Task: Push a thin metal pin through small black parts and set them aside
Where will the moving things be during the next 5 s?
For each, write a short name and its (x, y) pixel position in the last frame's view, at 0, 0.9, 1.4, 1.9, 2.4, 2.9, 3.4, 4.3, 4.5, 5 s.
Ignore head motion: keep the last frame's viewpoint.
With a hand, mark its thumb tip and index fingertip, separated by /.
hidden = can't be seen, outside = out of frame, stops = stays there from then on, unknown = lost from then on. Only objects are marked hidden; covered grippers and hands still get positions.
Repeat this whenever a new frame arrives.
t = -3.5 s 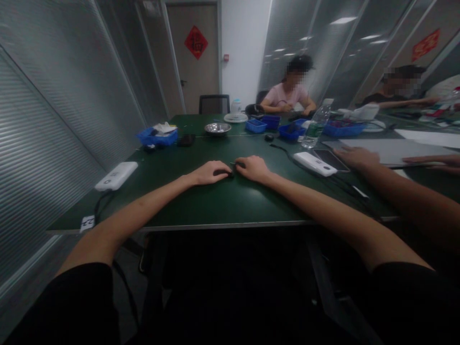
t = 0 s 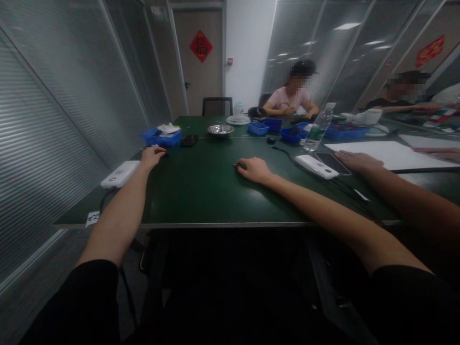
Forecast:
small black part: hidden (162, 156) (193, 154) (214, 163) (215, 164) (221, 168) (197, 156) (162, 154) hidden hidden
left hand: (165, 154)/(166, 152) (165, 155)/(164, 155) (197, 158)/(197, 155) (218, 167)/(219, 164) (216, 167)/(220, 164) (223, 173)/(228, 169) (200, 161)/(202, 158) (165, 154)/(161, 152) (165, 154)/(161, 153) (162, 153)/(158, 153)

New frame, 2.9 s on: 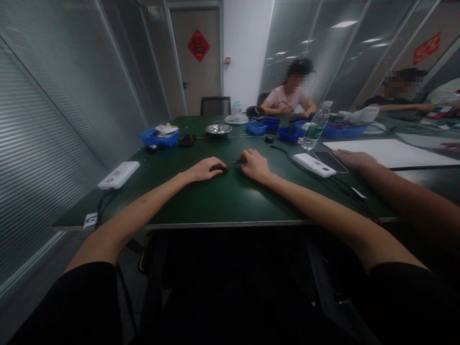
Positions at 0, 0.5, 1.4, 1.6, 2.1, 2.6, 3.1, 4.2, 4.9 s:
small black part: (219, 168) (195, 156) (160, 154) hidden hidden hidden hidden hidden hidden
small black part: hidden hidden hidden hidden hidden hidden (185, 157) (214, 164) (216, 167)
left hand: (221, 172)/(226, 169) (198, 161)/(201, 159) (163, 155)/(159, 153) (163, 155)/(159, 153) (160, 153)/(156, 153) (160, 153)/(156, 154) (189, 159)/(189, 157) (216, 164)/(219, 164) (216, 169)/(221, 165)
right hand: (244, 165)/(240, 160) (243, 165)/(241, 160) (243, 165)/(241, 161) (244, 165)/(241, 161) (244, 165)/(241, 161) (243, 166)/(241, 161) (241, 167)/(239, 161) (237, 170)/(232, 164) (236, 170)/(231, 164)

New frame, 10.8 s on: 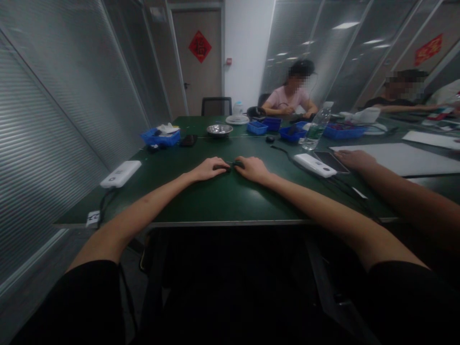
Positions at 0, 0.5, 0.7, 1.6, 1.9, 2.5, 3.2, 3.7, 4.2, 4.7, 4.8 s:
small black part: (224, 168) (223, 169) (224, 169) (215, 164) (194, 156) (162, 154) hidden hidden hidden hidden hidden
small black part: hidden hidden hidden hidden hidden hidden hidden hidden (163, 157) (185, 158) (193, 158)
left hand: (225, 171)/(231, 168) (227, 173)/(230, 173) (228, 173)/(231, 172) (218, 168)/(222, 162) (196, 160)/(200, 155) (167, 150)/(165, 150) (165, 155)/(167, 151) (165, 155)/(162, 155) (167, 154)/(164, 155) (189, 159)/(190, 156) (197, 160)/(199, 158)

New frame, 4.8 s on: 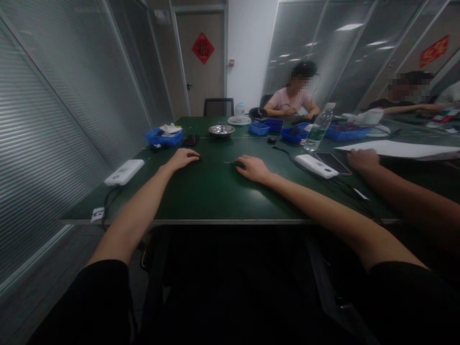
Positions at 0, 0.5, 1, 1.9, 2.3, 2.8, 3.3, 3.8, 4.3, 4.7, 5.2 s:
small black part: (195, 157) (221, 165) (223, 166) (225, 166) (224, 166) (220, 165) (197, 155) (170, 152) (171, 152) (170, 152) hidden
left hand: (199, 160)/(201, 157) (222, 168)/(226, 165) (224, 169)/(227, 165) (224, 170)/(228, 162) (225, 170)/(229, 164) (223, 169)/(226, 166) (199, 159)/(201, 156) (173, 155)/(171, 152) stops

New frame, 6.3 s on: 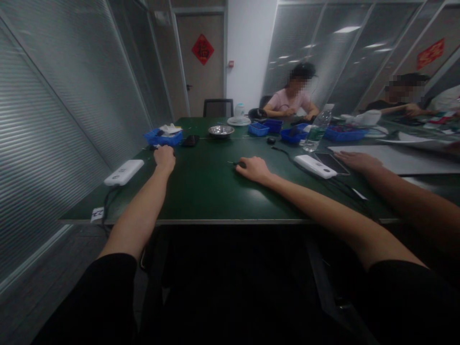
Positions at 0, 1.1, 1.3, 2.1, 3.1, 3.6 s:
small black part: hidden hidden hidden hidden (209, 159) (223, 163)
left hand: (172, 156)/(172, 154) (176, 156)/(172, 152) (175, 156)/(171, 152) (176, 156)/(172, 151) (208, 161)/(212, 159) (223, 167)/(226, 163)

